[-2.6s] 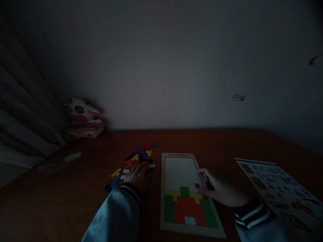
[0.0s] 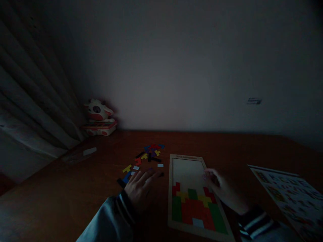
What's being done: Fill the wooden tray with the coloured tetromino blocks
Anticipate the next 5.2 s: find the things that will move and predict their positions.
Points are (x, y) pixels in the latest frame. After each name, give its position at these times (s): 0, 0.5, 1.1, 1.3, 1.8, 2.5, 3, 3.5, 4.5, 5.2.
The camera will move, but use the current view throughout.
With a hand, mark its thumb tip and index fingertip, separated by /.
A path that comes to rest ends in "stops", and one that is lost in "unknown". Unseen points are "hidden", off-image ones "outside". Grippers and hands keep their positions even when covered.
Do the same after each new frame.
yellow T-shaped block: (144, 156) (144, 156) (144, 156) (144, 156) (143, 156) (140, 161) hidden hidden (138, 163) (138, 163)
left hand: (154, 189)/(159, 174) (142, 204)/(135, 175) (151, 172)/(141, 157) (150, 172)/(143, 156) (145, 173)/(140, 156) (142, 166)/(140, 155) (137, 160)/(139, 154) (140, 168)/(141, 159) (139, 189)/(141, 179) (139, 193)/(144, 182)
right hand: (205, 175)/(204, 174) (204, 176)/(204, 174) (200, 172)/(199, 169) (169, 166)/(168, 159) (145, 159)/(149, 152) (137, 200)/(147, 178) (141, 152)/(142, 147) (143, 165)/(139, 161) (154, 191)/(151, 193) (152, 192)/(149, 190)

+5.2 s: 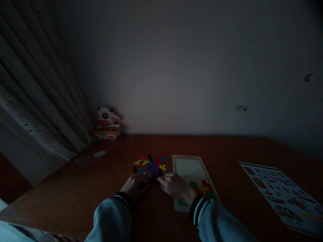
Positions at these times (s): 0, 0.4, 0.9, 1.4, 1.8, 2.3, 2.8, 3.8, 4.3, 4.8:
red Z-shaped block: hidden hidden hidden hidden hidden hidden hidden (184, 176) (195, 167) (198, 169)
red Z-shaped block: hidden hidden hidden hidden hidden hidden hidden (177, 177) (176, 171) (178, 173)
left hand: (150, 185)/(154, 177) (150, 173)/(152, 168) (162, 165)/(165, 163) (162, 165)/(163, 162) (162, 164)/(162, 163) (162, 165)/(162, 161) (161, 165)/(164, 162) (182, 178)/(184, 171) (177, 172)/(178, 171) (175, 174)/(180, 174)
right hand: (161, 183)/(159, 183) (166, 175)/(162, 175) (190, 164)/(186, 160) (203, 162)/(201, 165) (201, 166)/(200, 168) (202, 166)/(200, 167) (202, 165)/(200, 167) (187, 176)/(183, 177) (195, 167)/(194, 166) (199, 167)/(198, 167)

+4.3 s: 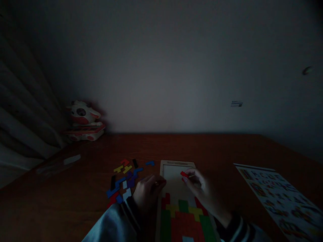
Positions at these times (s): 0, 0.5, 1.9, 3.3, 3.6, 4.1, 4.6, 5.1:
red Z-shaped block: (185, 176) (188, 179) (194, 177) (200, 177) (200, 177) (199, 176) (199, 187) (197, 190)
right hand: (185, 177)/(184, 174) (190, 177)/(189, 176) (194, 175)/(191, 170) (199, 173)/(198, 175) (199, 171)/(199, 172) (198, 173)/(198, 172) (194, 182)/(196, 183) (194, 189)/(194, 184)

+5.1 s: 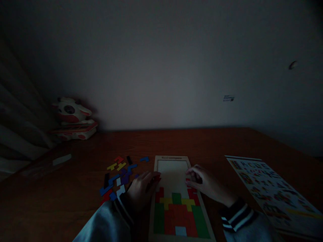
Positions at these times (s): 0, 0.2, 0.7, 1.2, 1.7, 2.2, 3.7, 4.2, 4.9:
red Z-shaped block: (157, 178) (157, 178) (157, 179) (154, 178) (160, 183) (160, 186) stops
red Z-shaped block: (106, 196) (106, 196) (106, 196) (106, 196) (106, 196) (106, 196) (101, 205) (122, 190) (149, 171)
left hand: (156, 181)/(161, 176) (157, 181)/(160, 176) (157, 181)/(160, 177) (156, 180)/(157, 175) (155, 187)/(162, 182) (159, 187)/(163, 183) (101, 205)/(117, 190) unknown
right hand: (187, 182)/(187, 177) (188, 182)/(189, 183) (187, 182)/(188, 181) (187, 175)/(188, 178) (187, 174)/(187, 176) (187, 174)/(186, 176) (186, 175)/(185, 178) (186, 175)/(186, 179) (187, 171)/(186, 173)

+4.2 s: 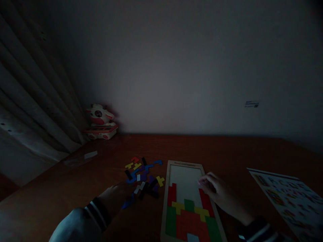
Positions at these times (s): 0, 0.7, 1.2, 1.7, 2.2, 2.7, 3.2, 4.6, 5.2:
red Z-shaped block: (140, 186) (163, 171) (188, 188) (201, 177) (205, 174) (204, 173) (202, 172) (207, 174) (188, 184)
yellow T-shaped block: (160, 181) (160, 181) (160, 181) (160, 181) (162, 178) (164, 176) (164, 177) hidden (184, 195)
right hand: (200, 182)/(200, 186) (202, 178)/(200, 180) (192, 191)/(189, 190) (204, 178)/(208, 185) (208, 175)/(213, 180) (208, 173)/(211, 179) (208, 173)/(209, 178) (203, 173)/(209, 173) (193, 189)/(191, 191)

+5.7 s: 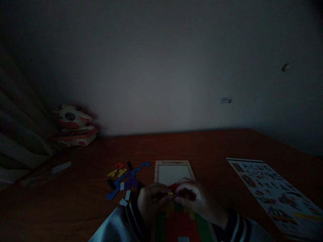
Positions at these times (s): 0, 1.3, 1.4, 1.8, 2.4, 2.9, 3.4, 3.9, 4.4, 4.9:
red Z-shaped block: (173, 188) (157, 178) (159, 179) (160, 178) (160, 178) (160, 179) (169, 189) (178, 184) (182, 179) (182, 178)
yellow T-shaped block: (171, 194) (185, 174) (188, 173) (191, 180) (190, 184) (191, 182) (193, 185) (194, 188) hidden hidden
left hand: (173, 197)/(173, 194) (159, 179)/(156, 170) (159, 179)/(156, 172) (160, 179)/(159, 175) (160, 179)/(160, 176) (160, 179)/(160, 176) (169, 191)/(166, 188) (169, 193)/(165, 177) (116, 174)/(119, 167) (115, 175)/(116, 171)
right hand: (176, 199)/(175, 198) (190, 171)/(189, 169) (191, 170)/(190, 169) (191, 171)/(189, 171) (189, 177)/(186, 179) (188, 183)/(185, 178) (182, 188)/(179, 184) (181, 188)/(181, 188) (184, 182)/(184, 182) (185, 183)/(184, 182)

